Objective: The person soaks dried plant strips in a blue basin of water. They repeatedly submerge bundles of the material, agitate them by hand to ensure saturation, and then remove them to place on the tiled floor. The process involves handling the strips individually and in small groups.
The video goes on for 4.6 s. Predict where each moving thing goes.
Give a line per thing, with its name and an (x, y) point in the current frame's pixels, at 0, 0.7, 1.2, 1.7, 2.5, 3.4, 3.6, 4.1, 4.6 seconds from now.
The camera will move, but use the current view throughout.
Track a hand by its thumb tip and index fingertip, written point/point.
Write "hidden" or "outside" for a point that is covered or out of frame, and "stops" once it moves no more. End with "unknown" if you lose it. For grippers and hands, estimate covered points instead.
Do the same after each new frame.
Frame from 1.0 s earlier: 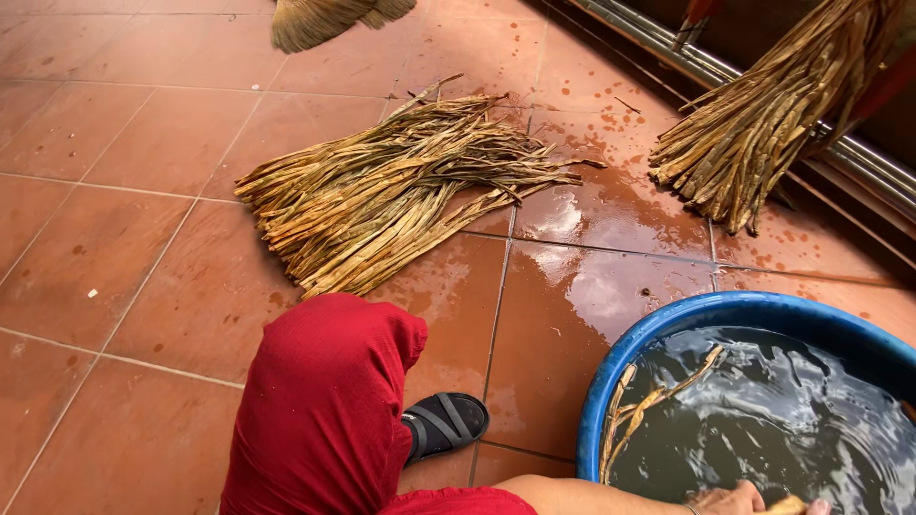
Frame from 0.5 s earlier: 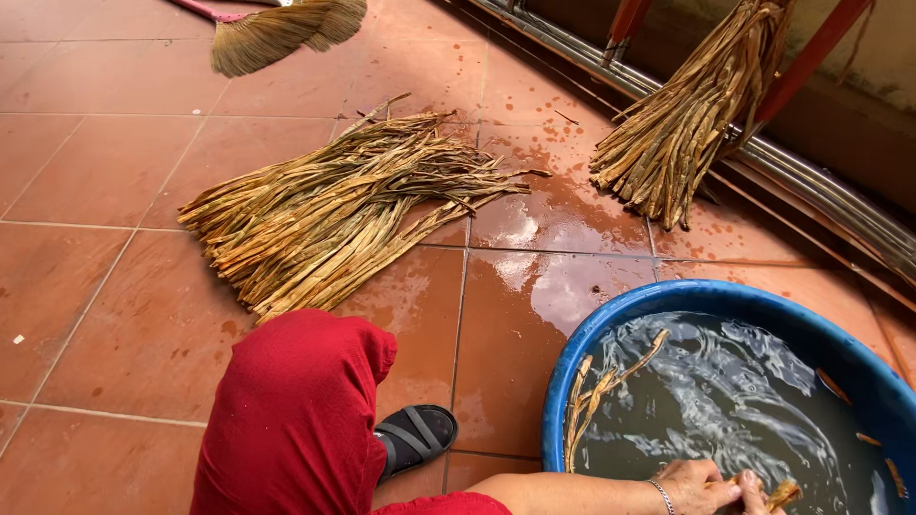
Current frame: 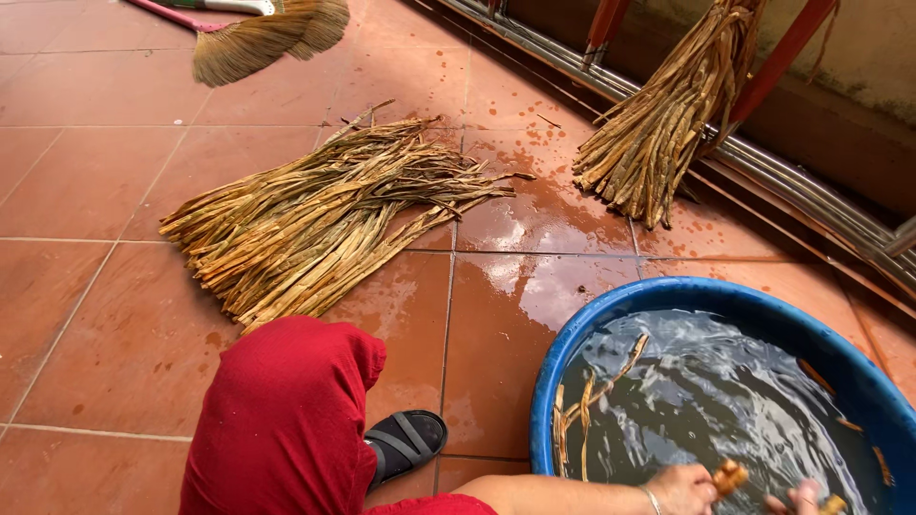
small bunch of dried plant strips: (726, 484) (747, 502) (720, 514) outside outside outside outside outside outside
left hand: (721, 489)/(719, 490) (736, 480)/(725, 497) (737, 498)/(727, 490) (711, 474)/(712, 483) (736, 513)/outside outside outside (615, 442)/(602, 444) (653, 485)/(731, 453)
right hand: (787, 444)/(759, 454) (767, 474)/(744, 461) (748, 482)/(730, 474) (751, 473)/(744, 485) (800, 488)/(791, 491) outside outside outside outside

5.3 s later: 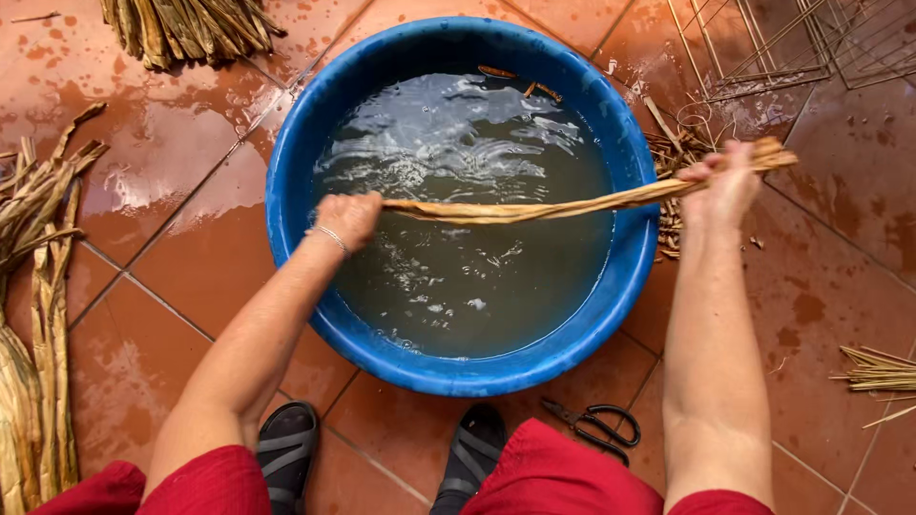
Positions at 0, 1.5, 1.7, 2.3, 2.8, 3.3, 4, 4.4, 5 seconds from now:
small bunch of dried plant strips: (551, 210) (463, 145) (432, 131) (394, 122) (340, 181) outside hidden hidden hidden
left hand: (368, 213)/(368, 210) outside outside (106, 41)/(149, 57) (166, 225)/(185, 228) outside unknown
right hand: (748, 146)/(730, 148) (448, 175)/(447, 195) (457, 203)/(463, 215) (549, 136)/(558, 127) (460, 126)/(470, 101) (123, 251)/(72, 225) (429, 202)/(411, 194) (467, 262)/(491, 264) (500, 243)/(509, 235)

